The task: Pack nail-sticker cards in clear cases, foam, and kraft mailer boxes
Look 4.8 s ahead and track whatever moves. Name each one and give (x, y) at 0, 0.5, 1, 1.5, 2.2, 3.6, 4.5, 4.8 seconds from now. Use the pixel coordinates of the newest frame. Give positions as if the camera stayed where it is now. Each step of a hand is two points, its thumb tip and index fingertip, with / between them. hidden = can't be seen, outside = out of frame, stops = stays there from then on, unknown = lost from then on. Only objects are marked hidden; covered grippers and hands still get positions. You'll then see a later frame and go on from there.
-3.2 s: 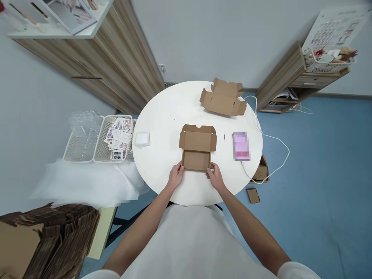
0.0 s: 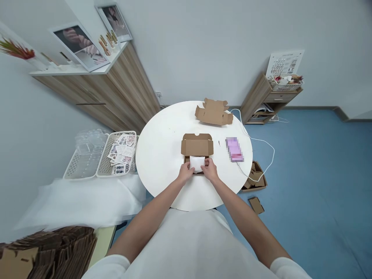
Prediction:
kraft mailer box: (197, 159) (197, 159) (197, 159) (196, 159) (195, 161) (187, 177) (188, 175) (187, 171)
left hand: (195, 169)/(195, 165) (194, 171)/(194, 166) (181, 161)/(178, 157) (179, 153)/(182, 150) (174, 155)/(181, 157) (174, 186)/(174, 179) (178, 178)/(177, 172) (177, 173)/(177, 164)
right hand: (203, 167)/(204, 162) (203, 168)/(202, 164) (211, 160)/(210, 157) (213, 141)/(205, 144) (214, 149)/(208, 149) (198, 188)/(200, 182) (198, 172)/(200, 179) (196, 164)/(200, 173)

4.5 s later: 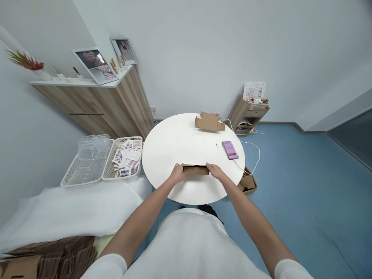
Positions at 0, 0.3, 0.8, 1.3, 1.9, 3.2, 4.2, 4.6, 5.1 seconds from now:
kraft mailer box: (196, 170) (194, 167) (192, 168) (194, 169) (195, 171) (201, 185) (255, 187) (252, 175) (252, 175)
left hand: (187, 173)/(186, 169) (186, 169)/(185, 162) (184, 168)/(184, 161) (184, 167)/(185, 160) (183, 167)/(184, 166) (195, 184)/(193, 175) (270, 181)/(265, 172) (265, 183)/(261, 178) (229, 181)/(224, 180)
right hand: (206, 164)/(207, 172) (203, 159)/(206, 167) (202, 158)/(205, 167) (203, 161)/(204, 163) (206, 169)/(206, 166) (214, 187)/(216, 178) (284, 188)/(286, 186) (280, 188)/(278, 186) (238, 160)/(236, 155)

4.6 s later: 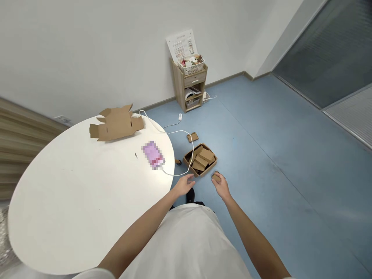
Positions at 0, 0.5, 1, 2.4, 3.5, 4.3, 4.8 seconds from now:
nail-sticker card: hidden hidden hidden hidden outside (38, 261) (83, 237)
left hand: (195, 183)/(195, 175) (149, 208)/(148, 203) (128, 231)/(130, 223) outside outside outside/(30, 268) (71, 250)/(72, 242)
right hand: (213, 179)/(214, 174) (159, 170)/(158, 161) (146, 169)/(148, 161) outside outside (56, 249)/(48, 254) (93, 244)/(92, 220)

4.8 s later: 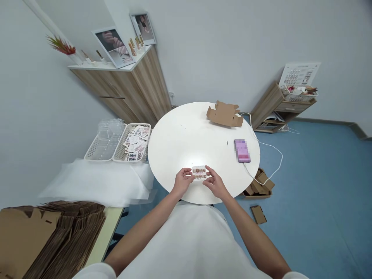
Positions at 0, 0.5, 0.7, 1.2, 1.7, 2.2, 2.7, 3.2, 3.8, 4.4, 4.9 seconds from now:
nail-sticker card: (199, 173) (206, 177) (202, 176) (178, 168) (161, 164) (160, 164) (159, 157) stops
left hand: (194, 176)/(191, 171) (200, 185)/(200, 173) (196, 182)/(197, 171) (173, 175)/(173, 164) (157, 169)/(159, 161) (158, 173)/(156, 163) (157, 164)/(157, 155) unknown
right hand: (204, 182)/(206, 167) (211, 186)/(213, 172) (208, 184)/(209, 170) (183, 174)/(183, 162) (166, 169)/(167, 159) (165, 172)/(168, 162) (161, 168)/(165, 157) (161, 168)/(165, 156) (160, 169)/(165, 157) (168, 176)/(169, 168) (150, 177)/(148, 174)

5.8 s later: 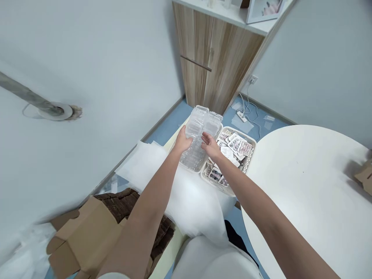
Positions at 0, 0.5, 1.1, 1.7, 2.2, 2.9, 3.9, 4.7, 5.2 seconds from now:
clear hinged plastic case: hidden (194, 134) (221, 172) outside outside outside outside outside outside
left hand: (191, 140)/(185, 126) (190, 139)/(186, 126) (215, 172)/(209, 165) outside/(310, 266) outside outside outside outside outside
right hand: (201, 146)/(202, 133) (199, 143)/(201, 130) (231, 182)/(230, 167) outside outside outside outside outside outside

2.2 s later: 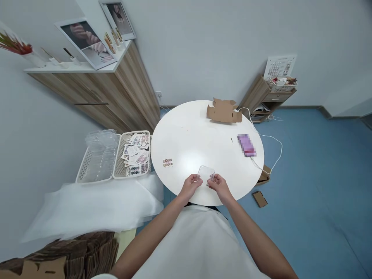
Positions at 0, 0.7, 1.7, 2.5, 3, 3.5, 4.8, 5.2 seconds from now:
clear hinged plastic case: (205, 175) (221, 177) (225, 173) (223, 174) (224, 173) (221, 172) (212, 169) (212, 165)
left hand: (202, 181)/(200, 178) (215, 178)/(214, 177) (225, 183)/(219, 165) (226, 186)/(217, 164) (219, 181)/(214, 170) (217, 186)/(213, 176) (208, 184)/(206, 176) (208, 184)/(205, 176)
right hand: (209, 182)/(210, 179) (227, 173)/(224, 167) (235, 186)/(229, 168) (228, 185)/(224, 171) (230, 180)/(226, 168) (233, 161)/(221, 165) (220, 181)/(218, 174) (221, 178)/(218, 172)

